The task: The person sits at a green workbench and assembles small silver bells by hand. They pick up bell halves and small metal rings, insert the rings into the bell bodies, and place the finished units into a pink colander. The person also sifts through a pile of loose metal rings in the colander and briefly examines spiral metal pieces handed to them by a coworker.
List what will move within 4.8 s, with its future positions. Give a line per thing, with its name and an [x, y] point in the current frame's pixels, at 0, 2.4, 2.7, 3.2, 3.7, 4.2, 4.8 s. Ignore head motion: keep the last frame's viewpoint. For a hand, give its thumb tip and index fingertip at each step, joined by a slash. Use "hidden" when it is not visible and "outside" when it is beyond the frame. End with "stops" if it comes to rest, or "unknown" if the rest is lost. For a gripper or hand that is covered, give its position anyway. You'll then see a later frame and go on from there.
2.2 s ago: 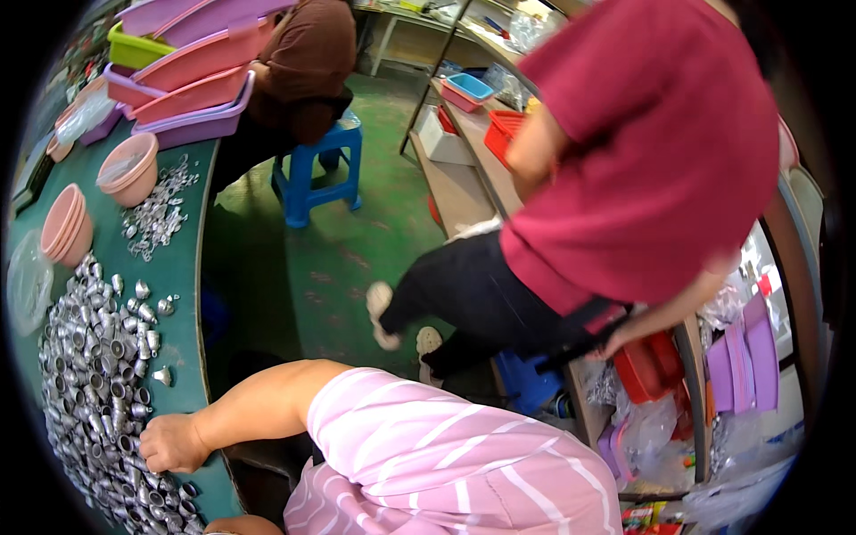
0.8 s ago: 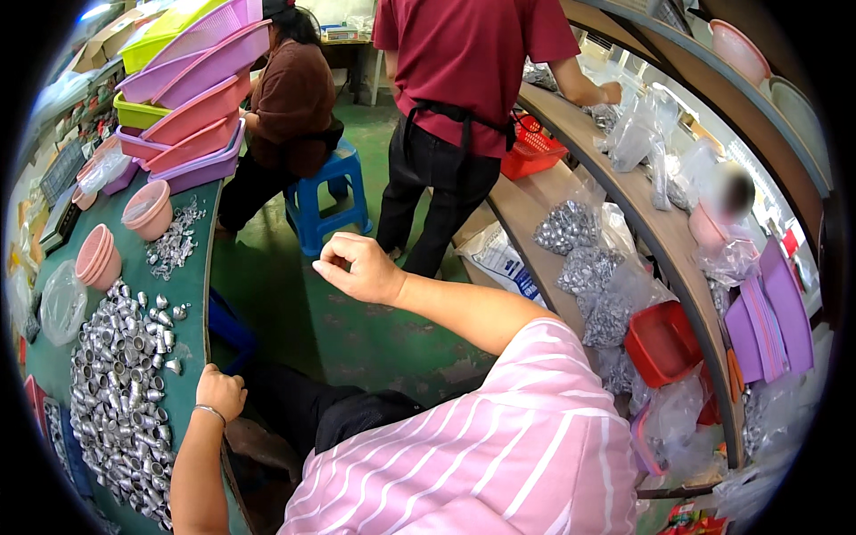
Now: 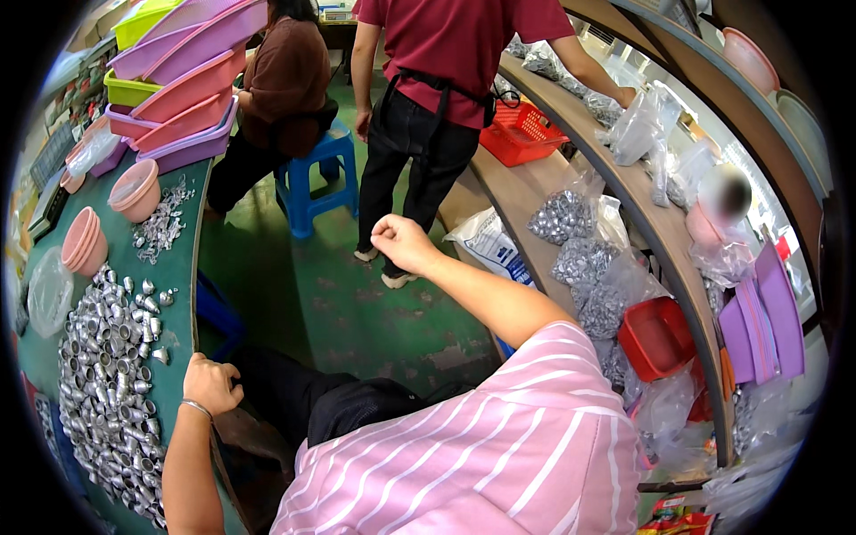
small silver bell: hidden [171, 492] [171, 492] [177, 454] [156, 363] [165, 297] [159, 299]
left hand: [236, 386]/[233, 382] [315, 461]/[283, 436] [299, 481]/[271, 464] [234, 513]/[214, 505] [224, 510]/[204, 505] [227, 511]/[209, 506] [228, 512]/[212, 505]
right hand: [371, 242]/[377, 242] outside [184, 459]/[168, 453] [191, 444]/[173, 444] [166, 358]/[154, 346] [168, 285]/[164, 270] [161, 288]/[144, 282]

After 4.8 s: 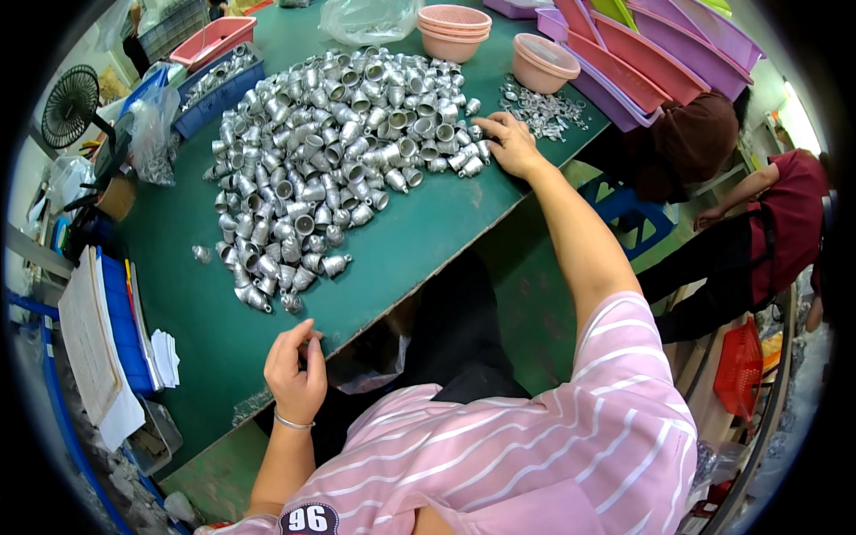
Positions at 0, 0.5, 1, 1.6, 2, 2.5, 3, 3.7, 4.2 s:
small silver bell: [361, 214] [361, 214] [361, 214] [332, 265] [328, 336] [323, 345] [319, 366] hidden hidden
small silver bell: [292, 304] [292, 304] [292, 304] [292, 304] [292, 304] [292, 304] [292, 304] [292, 304] [314, 339]
left hand: [311, 339]/[310, 322] [310, 340]/[313, 327] [314, 340]/[316, 328] [315, 339]/[315, 326] [339, 350]/[322, 322] [337, 359]/[315, 333] [336, 373]/[286, 336] [320, 376]/[297, 349] [319, 362]/[298, 337]
right hand: [488, 143]/[481, 122] [498, 126]/[497, 117] [519, 157]/[519, 152] [354, 271]/[342, 250] [344, 336]/[328, 313] [340, 343]/[330, 326] [346, 362]/[330, 346] [336, 333]/[324, 328] [320, 340]/[308, 322]

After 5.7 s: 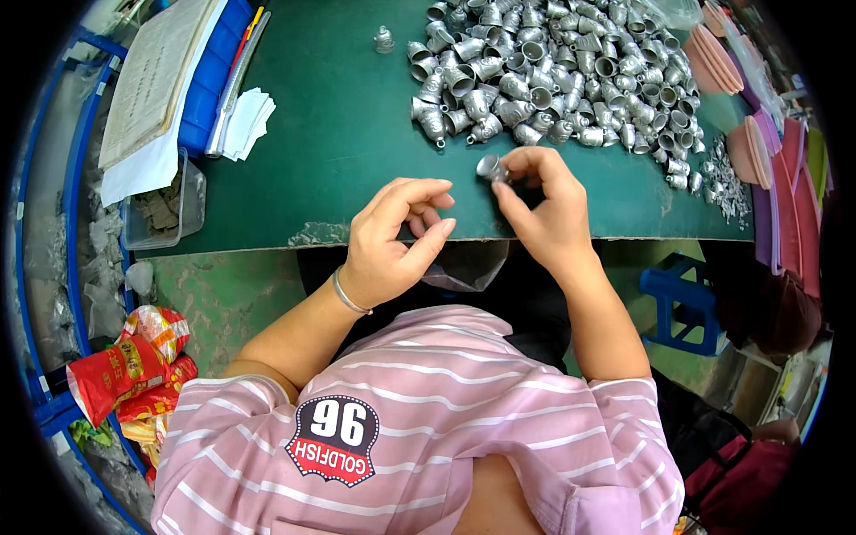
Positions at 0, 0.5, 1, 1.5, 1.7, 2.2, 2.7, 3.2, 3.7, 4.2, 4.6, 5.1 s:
small silver bell: [491, 169] [481, 232] [497, 237] hidden hidden hidden hidden hidden hidden hidden hidden hidden
small silver bell: [527, 134] [527, 134] [527, 134] [525, 135] [535, 158] [470, 219] [470, 234] hidden hidden hidden hidden hidden
small silver bell: [486, 128] [486, 128] [486, 128] [486, 128] [486, 128] [486, 128] [486, 128] [486, 128] [499, 165] [458, 219] [470, 213] hidden
left hand: [443, 224]/[443, 184] [477, 252]/[470, 205] [467, 252]/[470, 229] [447, 233]/[455, 223] [444, 231]/[451, 219] [464, 239]/[459, 203] [464, 254]/[451, 191] [448, 237]/[441, 182] [447, 235]/[443, 187] [463, 237]/[454, 191] [458, 237]/[453, 200] [437, 240]/[438, 210]
right hand: [503, 187]/[515, 169] [507, 210]/[493, 196] [498, 255]/[515, 205] [533, 148]/[534, 129] [541, 171]/[540, 148] [488, 226]/[480, 198] [480, 242]/[482, 214] [496, 168]/[501, 143] [507, 184]/[507, 153] [475, 229]/[472, 200] [482, 224]/[482, 191] [495, 283]/[476, 275]

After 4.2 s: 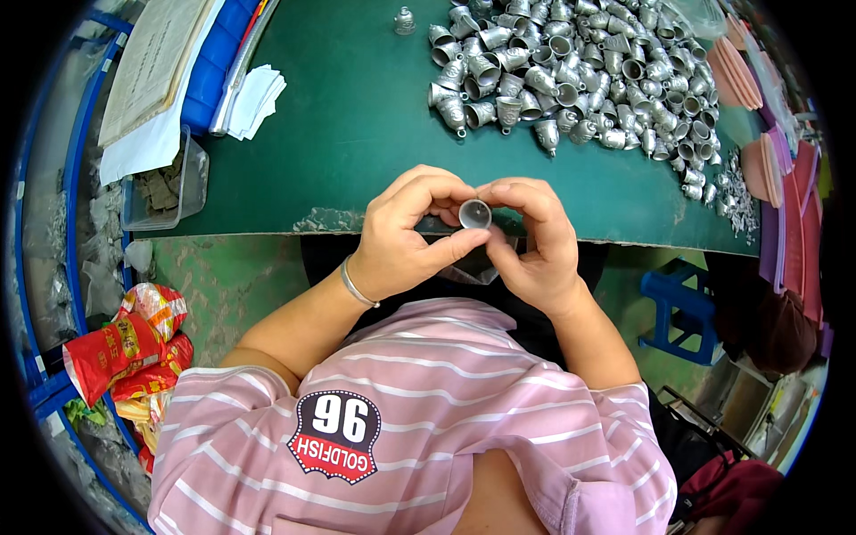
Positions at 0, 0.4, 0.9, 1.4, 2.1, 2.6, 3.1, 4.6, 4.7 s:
left hand: [479, 233]/[473, 184] [473, 232]/[472, 194] [451, 234]/[455, 203] [441, 185]/[444, 160] [670, 217]/[688, 225] [614, 256]/[624, 255] [644, 225]/[655, 232] [636, 201]/[639, 209] [635, 198]/[639, 206]
right hand: [490, 225]/[492, 196] [499, 221]/[502, 187] [507, 281]/[489, 273] [578, 176]/[587, 165] [546, 159]/[548, 146] [530, 149]/[522, 129] [526, 159]/[519, 140] outside outside

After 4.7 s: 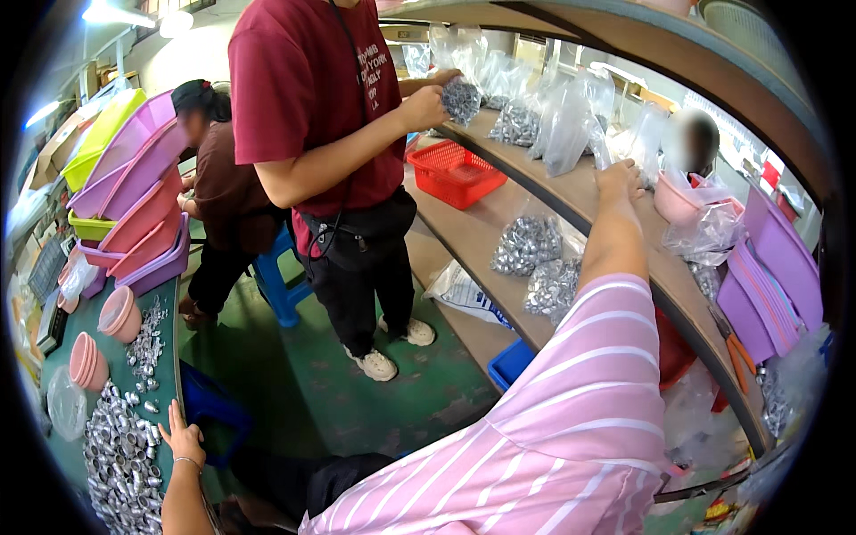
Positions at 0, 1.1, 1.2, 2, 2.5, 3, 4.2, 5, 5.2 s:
round pink colander: [82, 360] [82, 360] [82, 360] [82, 360] [82, 360] [82, 360] [85, 354] [112, 385] [115, 388]
round pink colander: [90, 364] [90, 364] [90, 364] [90, 364] [90, 364] [90, 364] [86, 360] [111, 390] [115, 392]
round pink colander: [99, 370] [99, 370] [99, 370] [99, 370] [99, 370] [99, 370] [92, 363] [119, 390] [123, 392]
left hand: [197, 445]/[199, 443] [191, 447]/[193, 445] [191, 448]/[193, 445] [198, 443]/[200, 441] [207, 435]/[208, 432] [212, 431]/[213, 430] [212, 433]/[215, 435] [212, 435]/[214, 432] [190, 437]/[186, 427]
right hand: [602, 167]/[628, 164] [596, 149]/[605, 136] [596, 149]/[604, 137] [571, 145]/[582, 134] [292, 273]/[274, 272] [144, 326]/[141, 317] [102, 353]/[103, 350] [138, 376]/[132, 366] [143, 377]/[136, 365]

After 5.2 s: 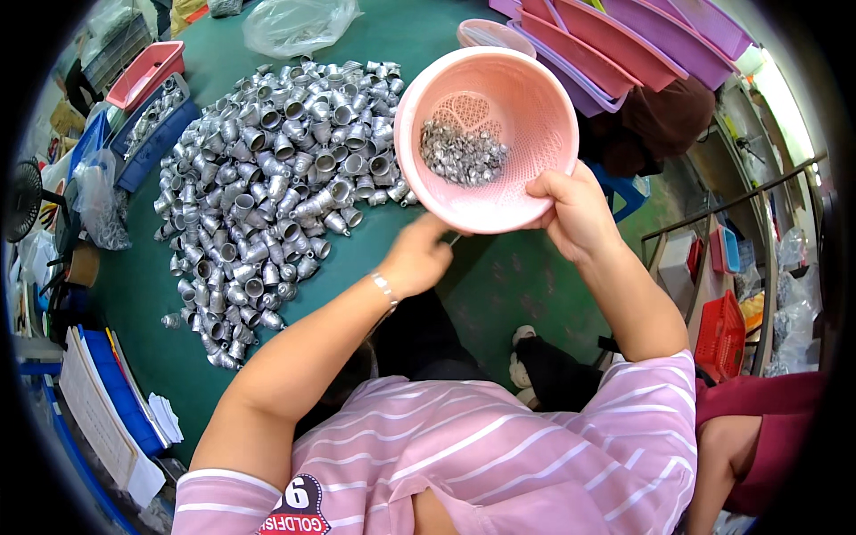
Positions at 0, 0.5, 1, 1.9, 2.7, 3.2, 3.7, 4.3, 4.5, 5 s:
round pink colander: [487, 139] [396, 282] [299, 358] [261, 395] [264, 244] [243, 395] [268, 391] [265, 152] [290, 122] [244, 255]
round pink colander: [483, 144] [397, 279] [307, 348] [270, 380] [266, 356] [280, 358] [282, 375] [325, 195] [348, 176] [329, 264]
round pink colander: [480, 148] [398, 276] [316, 338] [282, 362] [280, 347] [293, 345] [316, 342] [288, 347] stops
left hand: [447, 247]/[455, 233] [323, 238]/[376, 215] [252, 311]/[290, 272] [239, 355]/[277, 317] [215, 358]/[243, 326] [223, 351]/[253, 323] [247, 336]/[279, 308] [219, 347]/[254, 319] unknown
right hand: [534, 186]/[522, 149] [480, 260]/[459, 212] [352, 261]/[352, 240] [268, 301]/[247, 288] [323, 110]/[317, 99] [265, 285]/[251, 263] [271, 293]/[259, 278] [338, 91]/[328, 81] [382, 74]/[360, 54] [317, 157]/[297, 125]

